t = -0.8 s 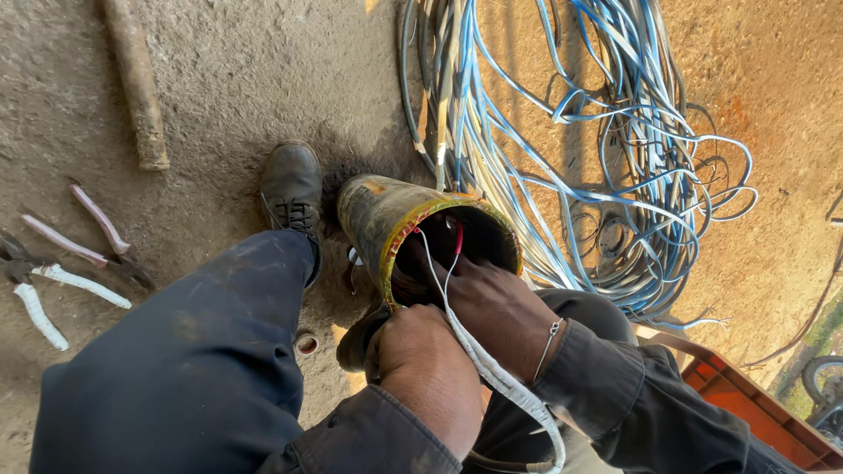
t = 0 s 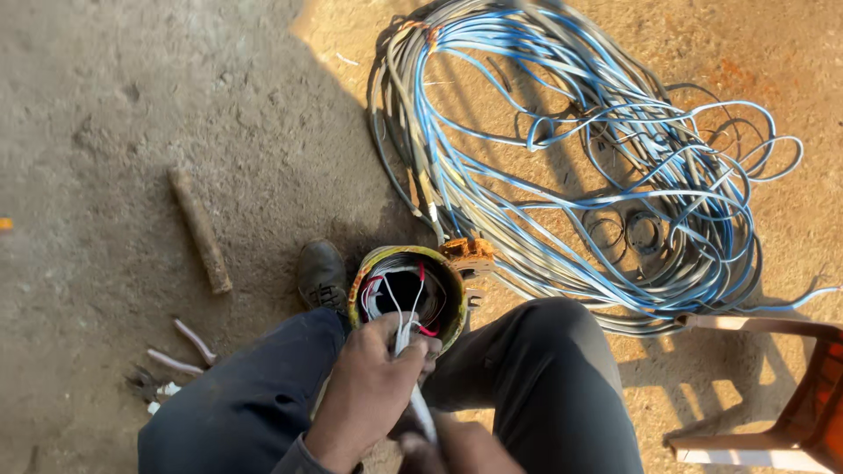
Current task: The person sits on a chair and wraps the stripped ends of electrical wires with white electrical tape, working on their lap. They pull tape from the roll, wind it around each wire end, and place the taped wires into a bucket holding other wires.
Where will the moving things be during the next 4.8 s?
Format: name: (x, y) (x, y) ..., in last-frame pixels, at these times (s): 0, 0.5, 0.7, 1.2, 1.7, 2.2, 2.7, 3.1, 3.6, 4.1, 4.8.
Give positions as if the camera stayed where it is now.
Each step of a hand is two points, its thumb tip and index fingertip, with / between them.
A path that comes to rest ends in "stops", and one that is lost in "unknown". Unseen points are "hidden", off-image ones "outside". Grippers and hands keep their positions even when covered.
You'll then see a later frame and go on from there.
metal cylinder casing with yellow rim: (406, 298) (397, 300) (397, 301) (414, 299) (429, 287) (427, 294) (419, 292) (423, 285) (408, 291) (423, 302) (416, 293)
white taped cable with wire leads: (411, 375) (374, 351) (388, 359) (390, 275) (393, 266) (397, 280) (401, 294) (404, 304) (396, 363) (403, 375) hidden
left hand: (420, 334)/(425, 320) (387, 339)/(384, 316) (405, 369)/(400, 355) (381, 292)/(373, 265) (389, 282)/(391, 254) (413, 256)/(399, 257) (436, 250)/(429, 237) (477, 239)/(464, 219) (469, 270)/(464, 229) (478, 266)/(466, 232) (416, 299)/(405, 288)
right hand: (401, 429)/(398, 413) (400, 330)/(375, 285) (420, 318)/(398, 291) (440, 297)/(439, 263) (458, 283)/(445, 257) (475, 307)/(478, 287) (475, 302)/(484, 288) (546, 288)/(546, 269) (475, 350)/(482, 301) (459, 187)/(470, 180) (457, 392)/(483, 339)

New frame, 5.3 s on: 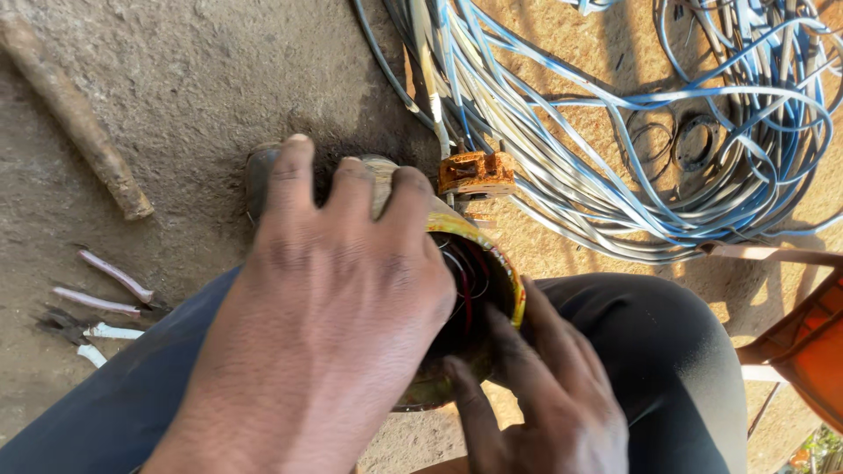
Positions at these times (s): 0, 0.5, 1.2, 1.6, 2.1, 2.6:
metal cylinder casing with yellow rim: (441, 283) (419, 266) (401, 236) (382, 239) (401, 245) (411, 244)
left hand: (402, 266)/(384, 244) (434, 237)/(417, 231) (494, 189)/(481, 168) (484, 192)/(472, 162) (442, 186)/(430, 179) (380, 334)/(339, 292)
right hand: (457, 367)/(495, 299) (487, 307)/(497, 304) (511, 287)/(528, 283) (462, 319)/(481, 264) (460, 261)/(469, 257) (448, 247)/(450, 244)

